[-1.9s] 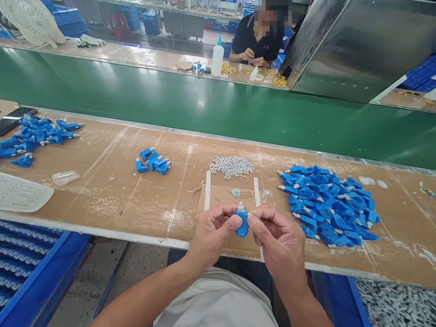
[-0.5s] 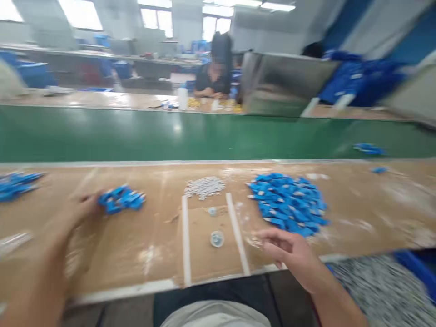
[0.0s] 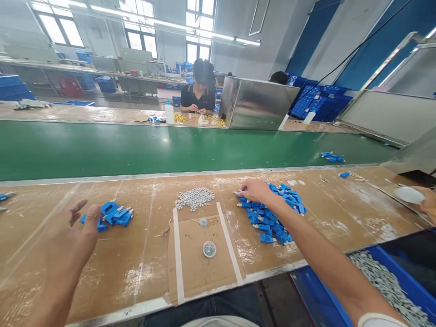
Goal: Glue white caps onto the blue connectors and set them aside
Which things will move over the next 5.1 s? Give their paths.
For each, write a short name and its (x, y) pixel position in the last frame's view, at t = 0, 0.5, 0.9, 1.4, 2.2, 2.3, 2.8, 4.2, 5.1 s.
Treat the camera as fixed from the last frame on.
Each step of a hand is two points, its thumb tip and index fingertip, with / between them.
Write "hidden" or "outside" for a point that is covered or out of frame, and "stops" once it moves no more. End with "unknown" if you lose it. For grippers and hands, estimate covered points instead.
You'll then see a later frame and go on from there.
blue connector: (242, 197) (243, 195) (238, 197) (180, 241) (184, 256) (182, 257) (179, 258) (205, 261) (204, 262)
thin wooden glue stick: hidden hidden hidden hidden hidden hidden (217, 254) (221, 241) (212, 247)
left hand: (101, 207)/(93, 202) (193, 241)/(199, 232) (234, 216)/(232, 199) (184, 235)/(189, 233) (183, 254)/(189, 242) (184, 257)/(188, 243) (182, 262)/(180, 254) (201, 256)/(211, 255) (203, 256)/(212, 259)
right hand: (240, 190)/(241, 188) (237, 190)/(237, 187) (242, 191)/(238, 191) (220, 244)/(220, 242) (213, 255)/(210, 258) (213, 256)/(211, 260) (213, 254)/(213, 259) (230, 237)/(229, 237) (218, 249)/(214, 250)

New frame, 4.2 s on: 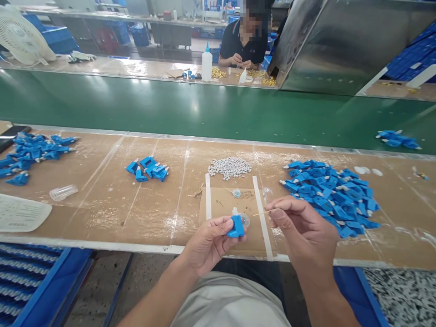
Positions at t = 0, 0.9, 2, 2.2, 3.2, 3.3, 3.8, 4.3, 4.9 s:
blue connector: (236, 226) (237, 228) (210, 221) (213, 221) (237, 196) (241, 201) (226, 204) (225, 205) (223, 200)
thin wooden glue stick: (261, 213) (248, 216) hidden hidden hidden hidden hidden hidden hidden
small white cap: hidden hidden hidden (245, 175) (255, 187) (255, 192) (253, 199) (243, 206) (237, 201)
left hand: (233, 221)/(243, 222) (237, 222)/(245, 227) (208, 216)/(213, 215) (210, 217)/(215, 216) (234, 191)/(241, 191) (240, 194)/(246, 193) (226, 198)/(230, 201) (223, 198)/(226, 201) (228, 196)/(231, 199)
right hand: (273, 211)/(272, 211) (255, 219)/(252, 220) (249, 175)/(244, 178) (249, 176)/(246, 179) (257, 185)/(254, 190) (257, 190)/(253, 195) (257, 196)/(247, 200) (243, 203)/(239, 207) (243, 204)/(241, 210)

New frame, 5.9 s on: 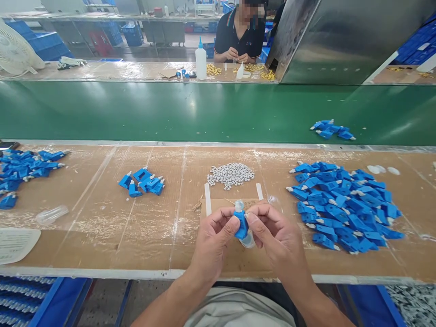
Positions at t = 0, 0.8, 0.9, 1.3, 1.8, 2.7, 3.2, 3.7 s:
blue connector: (240, 223) (243, 221) (243, 221) (245, 227) (247, 232) (223, 238) (143, 197) (205, 211)
small white cap: (246, 215) (248, 216) (249, 217) (252, 225) (244, 229) (225, 240) (213, 228) (202, 216)
left hand: (238, 217)/(243, 215) (241, 220)/(245, 216) (241, 219)/(246, 216) (243, 226)/(249, 224) (246, 232)/(255, 230) (227, 255)/(238, 244) (132, 199)/(132, 197) (200, 228)/(213, 219)
right hand: (250, 214)/(247, 223) (252, 219)/(251, 222) (252, 220)/(251, 223) (253, 226)/(259, 230) (254, 232)/(249, 220) (273, 245)/(271, 244) (299, 246)/(296, 237) (270, 238)/(251, 215)

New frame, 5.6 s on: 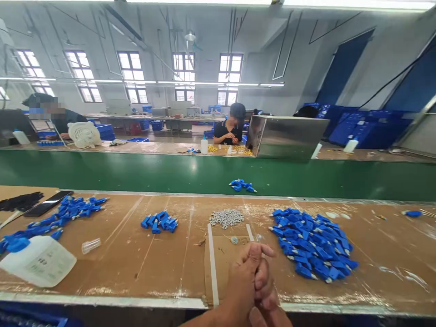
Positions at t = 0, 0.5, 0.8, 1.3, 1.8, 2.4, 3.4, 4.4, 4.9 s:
blue connector: hidden hidden hidden hidden hidden hidden hidden (300, 261) (274, 251)
bunch of blue connectors: (242, 186) (242, 186) (242, 186) (231, 181) (263, 197) (281, 203) (298, 206) hidden hidden
left hand: (256, 242)/(270, 252) (215, 199)/(216, 202) (225, 189)/(219, 179) (232, 188)/(231, 178) (255, 192)/(253, 190) (251, 184)/(248, 182) (298, 200)/(297, 197) (281, 266)/(288, 268) (274, 249)/(279, 250)

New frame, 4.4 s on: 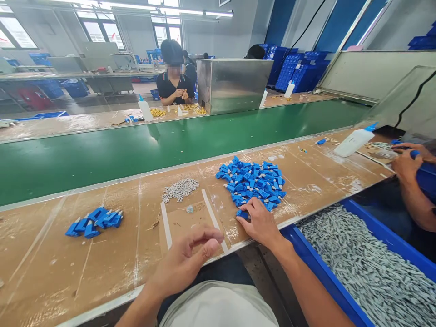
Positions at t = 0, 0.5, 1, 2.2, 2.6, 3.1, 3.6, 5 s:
blue connector: (243, 214) (212, 227) (201, 223) (168, 231) (169, 232) (169, 233) (188, 235) (187, 239)
thin wooden glue stick: hidden hidden hidden (197, 230) (198, 230) (198, 231) (193, 221) (188, 227)
left hand: (216, 243)/(225, 239) (211, 226)/(219, 222) (207, 231)/(205, 213) (166, 227)/(173, 223) (166, 227)/(174, 223) (164, 229)/(173, 224) (184, 229)/(194, 231) (184, 231)/(192, 235)
right hand: (241, 216)/(241, 211) (217, 234)/(213, 225) (206, 222)/(204, 215) (197, 231)/(194, 228) (194, 232)/(192, 233) (199, 230)/(197, 233) (199, 214)/(197, 216) (194, 225)/(189, 230)

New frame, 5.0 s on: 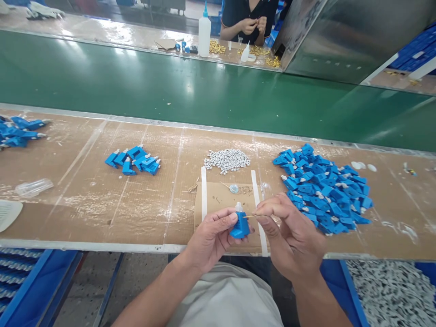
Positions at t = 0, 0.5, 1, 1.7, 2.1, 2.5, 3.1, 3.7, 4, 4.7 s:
blue connector: (240, 225) (216, 214) (209, 216) (208, 217) (232, 211) (260, 217) (247, 210) (247, 213) (247, 214) (246, 211)
thin wooden glue stick: (253, 216) (244, 215) (221, 185) (220, 185) hidden hidden hidden hidden hidden hidden
small white cap: hidden hidden hidden (217, 168) (263, 207) (283, 208) (284, 201) (267, 208) (259, 210) (252, 207)
left hand: (239, 215)/(247, 222) (214, 206)/(221, 207) (207, 209)/(212, 206) (206, 206)/(210, 207) (230, 198)/(238, 203) (262, 204)/(263, 211) (249, 200)/(249, 204) (249, 204)/(252, 208) (247, 206)/(252, 208) (247, 209)/(253, 203)
right hand: (262, 216)/(257, 221) (250, 214)/(246, 214) (228, 173)/(224, 175) (220, 170)/(221, 173) (264, 208)/(261, 205) (287, 211)/(284, 208) (293, 201)/(281, 207) (271, 210)/(264, 211) (263, 210)/(258, 214) (255, 209)/(252, 214)

